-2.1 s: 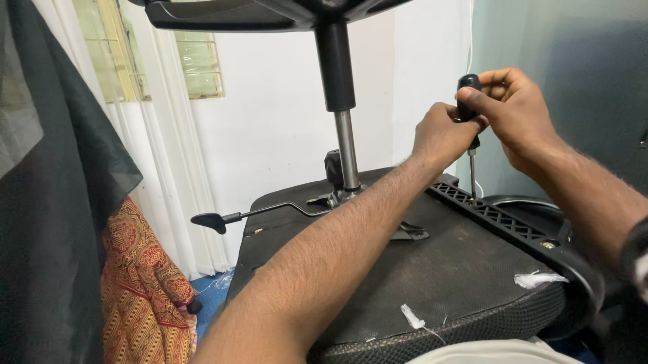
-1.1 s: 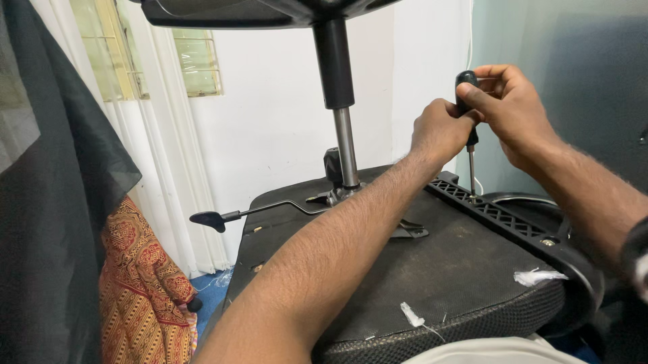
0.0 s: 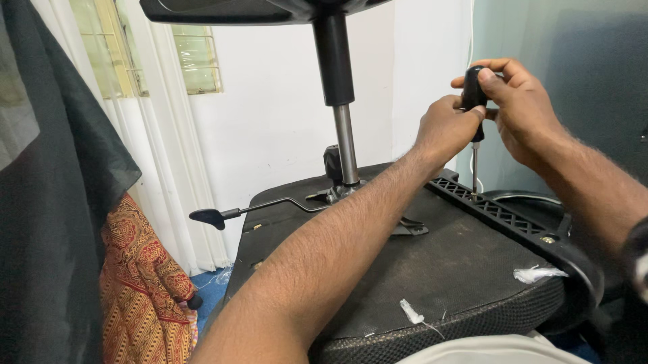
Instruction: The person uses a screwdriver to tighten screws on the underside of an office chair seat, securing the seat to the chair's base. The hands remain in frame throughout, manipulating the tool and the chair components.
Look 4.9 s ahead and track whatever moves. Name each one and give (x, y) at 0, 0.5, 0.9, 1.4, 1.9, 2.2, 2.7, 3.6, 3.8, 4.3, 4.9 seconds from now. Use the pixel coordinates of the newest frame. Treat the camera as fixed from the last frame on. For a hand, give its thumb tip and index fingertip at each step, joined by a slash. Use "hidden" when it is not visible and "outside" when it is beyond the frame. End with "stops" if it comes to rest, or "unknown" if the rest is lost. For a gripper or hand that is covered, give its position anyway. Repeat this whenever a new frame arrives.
left hand: (483, 110)/(472, 110) (487, 112)/(472, 120) (486, 113)/(471, 118) (484, 116)/(477, 124) (482, 114)/(471, 115) (487, 122)/(470, 126) (484, 126)/(471, 128) (489, 126)/(472, 132) (483, 127)/(474, 132) stops
right hand: (486, 76)/(474, 71) (474, 84)/(475, 67) (475, 82)/(481, 67) (487, 75)/(468, 69) (489, 74)/(470, 65) (472, 83)/(476, 62) (476, 80)/(474, 62) (474, 86)/(474, 66) (482, 81)/(470, 69) stops

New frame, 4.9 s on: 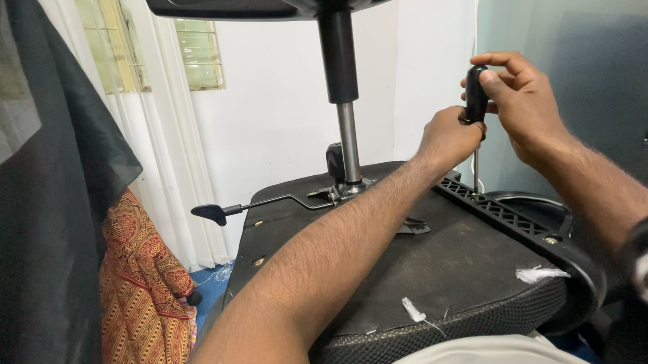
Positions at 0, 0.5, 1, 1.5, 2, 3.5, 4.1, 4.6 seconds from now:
left hand: (484, 128)/(479, 131) (483, 126)/(478, 123) (487, 121)/(475, 122) (490, 131)/(471, 125) (489, 130)/(474, 132) (491, 137)/(471, 129) (490, 134)/(471, 129) (484, 135)/(468, 124)
right hand: (486, 78)/(476, 63) (485, 78)/(479, 61) (486, 84)/(484, 60) (478, 87)/(481, 66) (477, 87)/(482, 63) (481, 88)/(493, 59) (478, 88)/(496, 59) (478, 88)/(499, 61)

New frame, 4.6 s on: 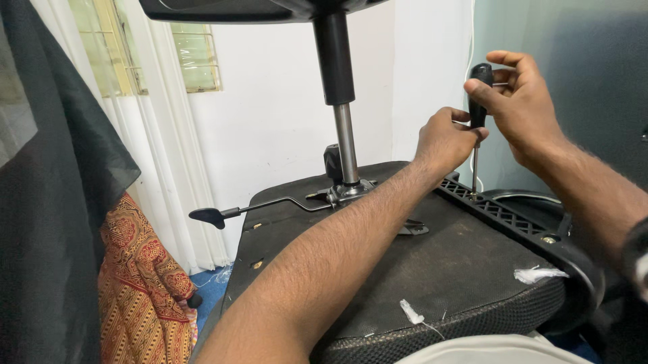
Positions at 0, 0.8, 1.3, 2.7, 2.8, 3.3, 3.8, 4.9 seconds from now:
left hand: (482, 134)/(465, 123) (481, 133)/(466, 118) (484, 131)/(462, 123) (480, 128)/(477, 131) (486, 128)/(479, 133) (486, 125)/(482, 131) (484, 129)/(482, 130) (484, 134)/(474, 124)
right hand: (475, 87)/(496, 60) (487, 86)/(497, 62) (482, 85)/(499, 58) (493, 79)/(491, 62) (484, 82)/(494, 60) (487, 79)/(494, 58) (489, 79)/(484, 60) (493, 79)/(485, 63)

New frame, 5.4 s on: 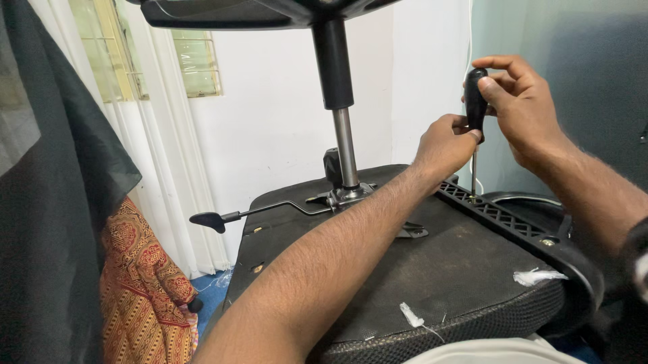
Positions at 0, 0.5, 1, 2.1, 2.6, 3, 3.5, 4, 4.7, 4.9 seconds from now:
right hand: (484, 84)/(479, 67) (483, 85)/(477, 67) (482, 87)/(476, 68) (477, 87)/(477, 67) (468, 88)/(476, 67) (476, 84)/(471, 65) (471, 85)/(469, 64) (477, 81)/(470, 63) (472, 82)/(470, 65) (462, 93)/(468, 69)

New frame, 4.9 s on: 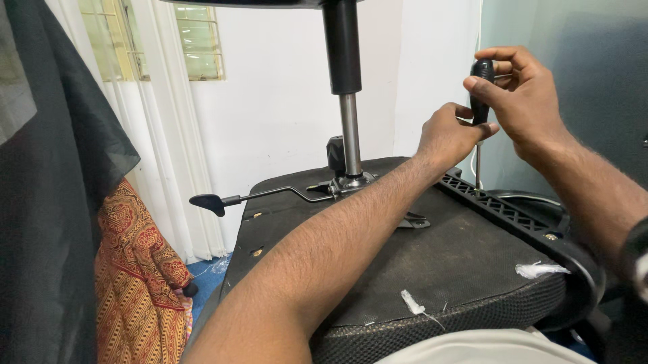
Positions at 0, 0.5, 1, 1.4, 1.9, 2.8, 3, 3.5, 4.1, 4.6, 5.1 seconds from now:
left hand: (491, 130)/(468, 121) (494, 132)/(475, 134) (489, 132)/(474, 132) (489, 130)/(480, 127) (488, 135)/(480, 131) (487, 128)/(480, 119) (488, 131)/(472, 124) stops
right hand: (473, 86)/(480, 62) (478, 84)/(479, 65) (481, 82)/(484, 60) (492, 76)/(487, 55) (493, 79)/(487, 59) (493, 76)/(485, 57) (480, 82)/(483, 61) (477, 81)/(478, 62) (480, 80)/(484, 62) (484, 78)/(486, 57) (489, 76)/(489, 58)

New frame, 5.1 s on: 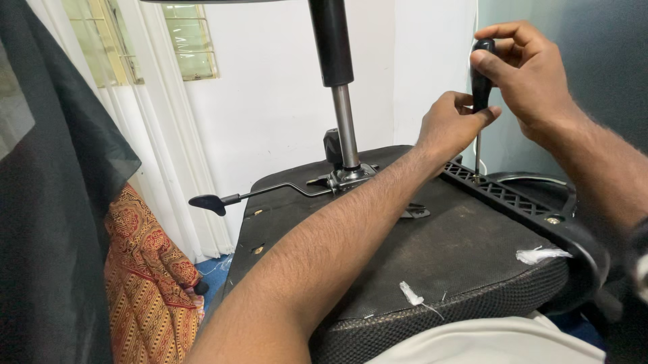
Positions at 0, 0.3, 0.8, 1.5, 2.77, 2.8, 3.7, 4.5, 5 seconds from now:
left hand: (489, 115)/(467, 108) (486, 119)/(469, 105) (487, 119)/(465, 106) (486, 116)/(468, 102) (484, 120)/(468, 118) (484, 122)/(466, 121) (486, 119)/(471, 117) (482, 108)/(478, 110) (477, 111)/(476, 106)

